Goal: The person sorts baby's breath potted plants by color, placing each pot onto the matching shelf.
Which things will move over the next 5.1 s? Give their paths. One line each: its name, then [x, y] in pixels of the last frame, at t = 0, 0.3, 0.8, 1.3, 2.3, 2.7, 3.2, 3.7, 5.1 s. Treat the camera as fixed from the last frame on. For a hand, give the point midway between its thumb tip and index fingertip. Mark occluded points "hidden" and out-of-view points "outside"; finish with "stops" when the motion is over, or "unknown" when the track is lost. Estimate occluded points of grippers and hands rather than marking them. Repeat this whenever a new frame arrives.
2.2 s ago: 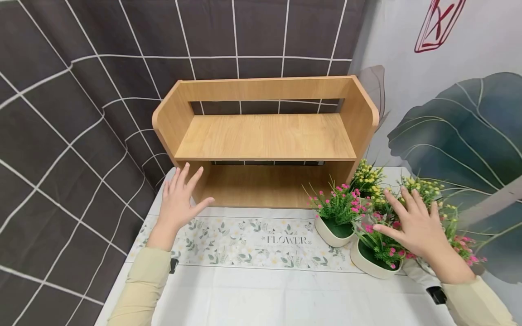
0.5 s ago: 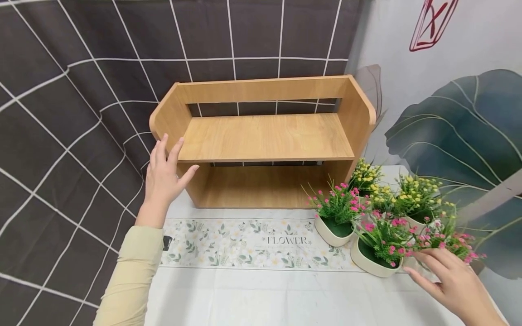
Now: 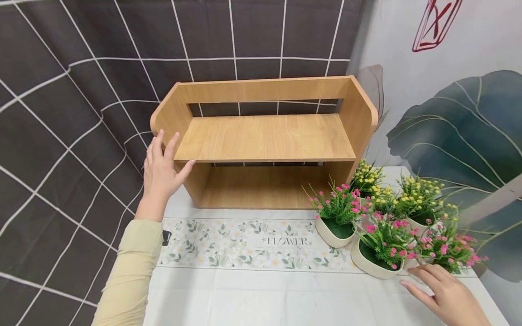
pink baby's breath in cream oval pot: [382, 249] [382, 249] [382, 249] [382, 249] [380, 249] [379, 251] [378, 255] [376, 258] [342, 232]
left hand: [187, 147] [178, 143] [167, 135] [163, 136] stops
right hand: [407, 283] [407, 281] [405, 272] [397, 277] [392, 270] [393, 272] [393, 274] [391, 274] [360, 252]

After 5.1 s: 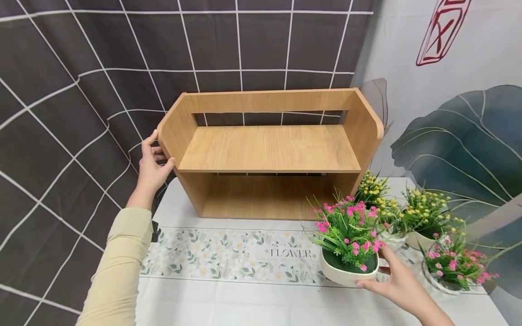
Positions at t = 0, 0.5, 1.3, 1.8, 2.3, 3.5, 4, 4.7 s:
pink baby's breath in cream oval pot: [349, 244] [352, 222] [348, 189] [342, 169] [331, 162] [313, 146] [305, 143] [294, 138]
right hand: [367, 265] [372, 251] [365, 212] [355, 189] [347, 179] [330, 160] [321, 157] [309, 151]

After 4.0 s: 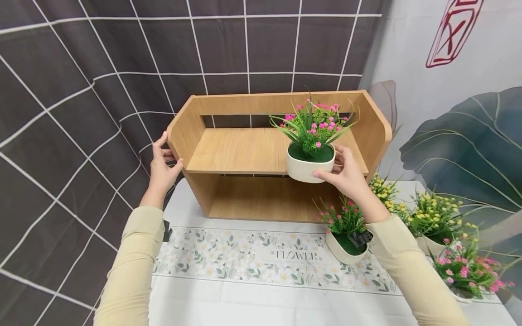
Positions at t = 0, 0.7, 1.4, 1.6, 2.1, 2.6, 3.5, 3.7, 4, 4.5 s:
pink baby's breath in cream oval pot: [312, 145] [300, 140] [287, 137] [282, 136] [267, 135] [255, 133] [234, 131] [232, 131] [227, 130] [227, 129]
right hand: [328, 159] [315, 153] [303, 150] [297, 149] [282, 149] [270, 146] [249, 145] [247, 144] [242, 143] [241, 142]

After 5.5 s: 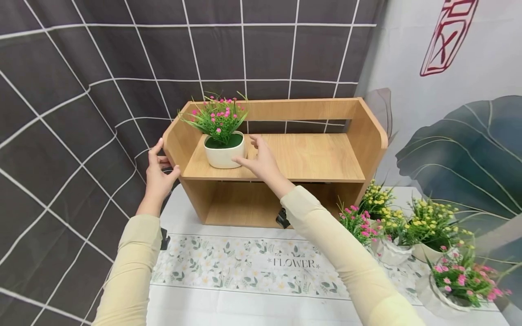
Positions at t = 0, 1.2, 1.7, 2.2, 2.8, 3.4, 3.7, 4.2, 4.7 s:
right hand: [244, 146] [268, 181] [272, 203] [279, 225] [295, 248] [315, 264] [325, 269] [344, 271] [358, 271]

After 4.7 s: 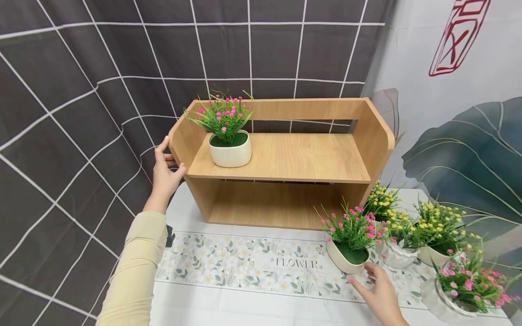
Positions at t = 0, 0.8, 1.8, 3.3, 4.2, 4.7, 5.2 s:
pink baby's breath in cream oval pot: [352, 242] [352, 242] [349, 242] [336, 246] [328, 249] [327, 244] [322, 238]
right hand: [362, 273] [365, 264] [362, 260] [353, 264] [343, 265] [341, 260] [335, 255]

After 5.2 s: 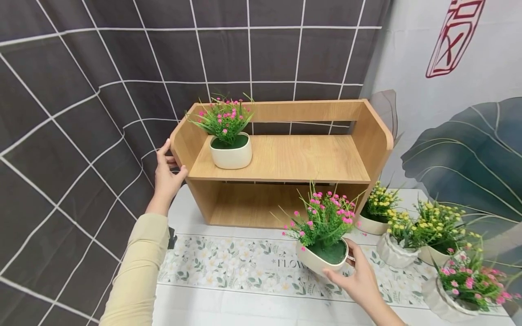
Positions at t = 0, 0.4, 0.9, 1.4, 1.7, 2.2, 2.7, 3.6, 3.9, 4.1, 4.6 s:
pink baby's breath in cream oval pot: [325, 235] [323, 221] [321, 199] [318, 183] [318, 173] [317, 162] [314, 155] [308, 148] [308, 148] [308, 147] [303, 143]
right hand: [337, 255] [339, 239] [337, 220] [334, 203] [334, 194] [333, 182] [330, 174] [329, 165] [329, 165] [327, 163] [321, 158]

